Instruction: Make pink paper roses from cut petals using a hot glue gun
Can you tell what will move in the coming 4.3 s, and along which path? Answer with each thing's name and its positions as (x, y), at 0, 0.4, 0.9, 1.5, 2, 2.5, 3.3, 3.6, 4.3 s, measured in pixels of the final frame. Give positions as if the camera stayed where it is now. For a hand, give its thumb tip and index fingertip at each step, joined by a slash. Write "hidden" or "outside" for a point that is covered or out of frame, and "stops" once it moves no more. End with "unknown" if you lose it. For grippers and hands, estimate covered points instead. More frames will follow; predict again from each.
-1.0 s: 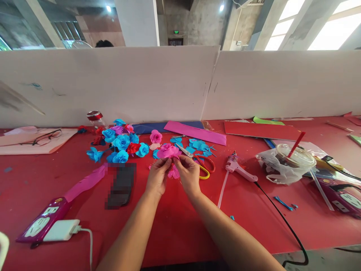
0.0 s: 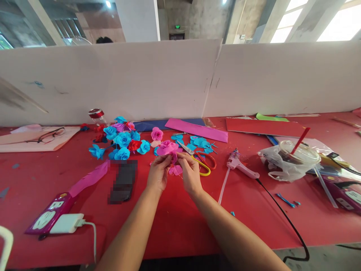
left hand: (172, 156)/(169, 155) (173, 156)/(171, 152) (173, 157)/(170, 153) (173, 157)/(173, 152) (173, 162)/(176, 156) (172, 164)/(178, 157) (174, 157)/(173, 155) (176, 158)/(174, 155) (173, 158)/(169, 156)

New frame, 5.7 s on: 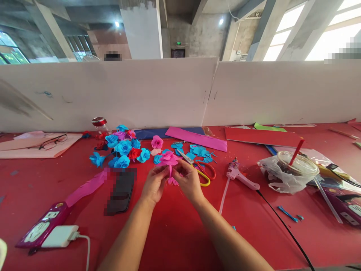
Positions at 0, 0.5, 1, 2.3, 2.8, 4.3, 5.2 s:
pink paper rose: (169, 160) (164, 160) (163, 159) (164, 166) (165, 162) (164, 158) (161, 160)
right hand: (172, 168)/(171, 162) (168, 173)/(170, 169) (168, 170)/(170, 168) (174, 169)/(174, 167) (174, 166)/(177, 166) (176, 167)/(176, 168) (173, 168)/(175, 169)

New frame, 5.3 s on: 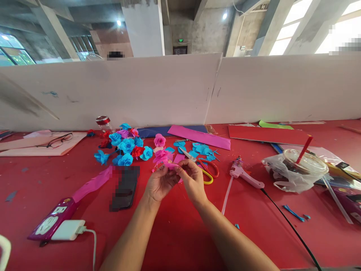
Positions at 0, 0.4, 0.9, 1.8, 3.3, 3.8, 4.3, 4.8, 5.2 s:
pink paper rose: (164, 159) (164, 160) (172, 161) (181, 155) (178, 157) stops
pink hot glue gun: (239, 170) (239, 170) (239, 170) (239, 170) (239, 169) (238, 169) (206, 175) (196, 176) (197, 175)
left hand: (170, 165)/(168, 164) (170, 166)/(169, 167) (174, 170)/(171, 167) (182, 168)/(180, 162) (176, 165)/(175, 165) stops
right hand: (176, 166)/(178, 168) (179, 164)/(180, 167) (178, 165)/(176, 165) (183, 161)/(182, 163) (236, 173)/(233, 168) (245, 179)/(245, 172) (209, 185)/(208, 175) (191, 187)/(195, 184) (192, 184)/(198, 184)

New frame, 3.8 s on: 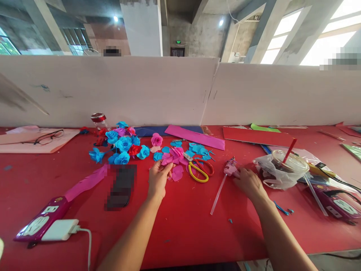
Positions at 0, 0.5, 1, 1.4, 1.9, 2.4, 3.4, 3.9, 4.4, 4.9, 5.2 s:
pink hot glue gun: (232, 169) (203, 173) (194, 173) (195, 172) (195, 173) (196, 174) (236, 170) stops
right hand: (238, 177)/(238, 171) (206, 182)/(204, 173) (189, 185)/(192, 182) (190, 182)/(195, 182) (189, 182)/(197, 183) (190, 183)/(199, 184) (175, 163)/(174, 165) (180, 163)/(178, 167) stops

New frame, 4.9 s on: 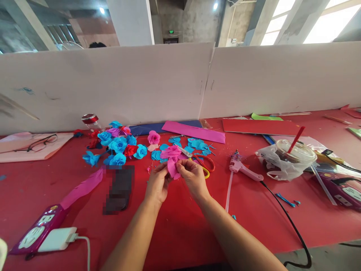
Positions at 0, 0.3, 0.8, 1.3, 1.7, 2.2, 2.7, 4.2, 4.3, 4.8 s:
pink paper rose: (171, 156) (171, 156) (170, 156) (170, 155) (170, 155) (172, 153) (176, 153) (178, 154) (179, 153) (173, 154)
left hand: (174, 164)/(172, 162) (174, 165)/(173, 164) (175, 164)/(173, 162) (175, 164)/(174, 162) (173, 163)/(171, 164) (174, 163)/(173, 163) (177, 166)/(174, 162) (177, 168)/(175, 166) (178, 168)/(176, 167) (177, 172)/(176, 171)

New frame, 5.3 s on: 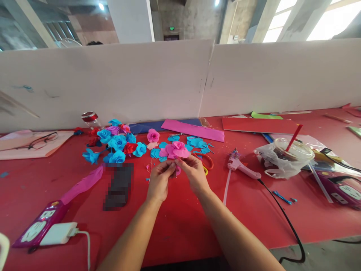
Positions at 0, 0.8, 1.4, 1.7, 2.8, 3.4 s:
pink paper rose: (175, 151) (175, 152) (175, 153) (172, 151) (167, 155) (160, 153)
left hand: (177, 163)/(177, 165) (179, 168)/(178, 172) (178, 169)/(176, 174) (176, 167)/(174, 171) (170, 160)/(167, 160) (164, 157)/(163, 156)
right hand: (177, 160)/(176, 161) (176, 162)/(178, 167) (177, 163)/(178, 167) (177, 160)/(175, 162) (172, 163)/(172, 164) (204, 164)/(199, 156)

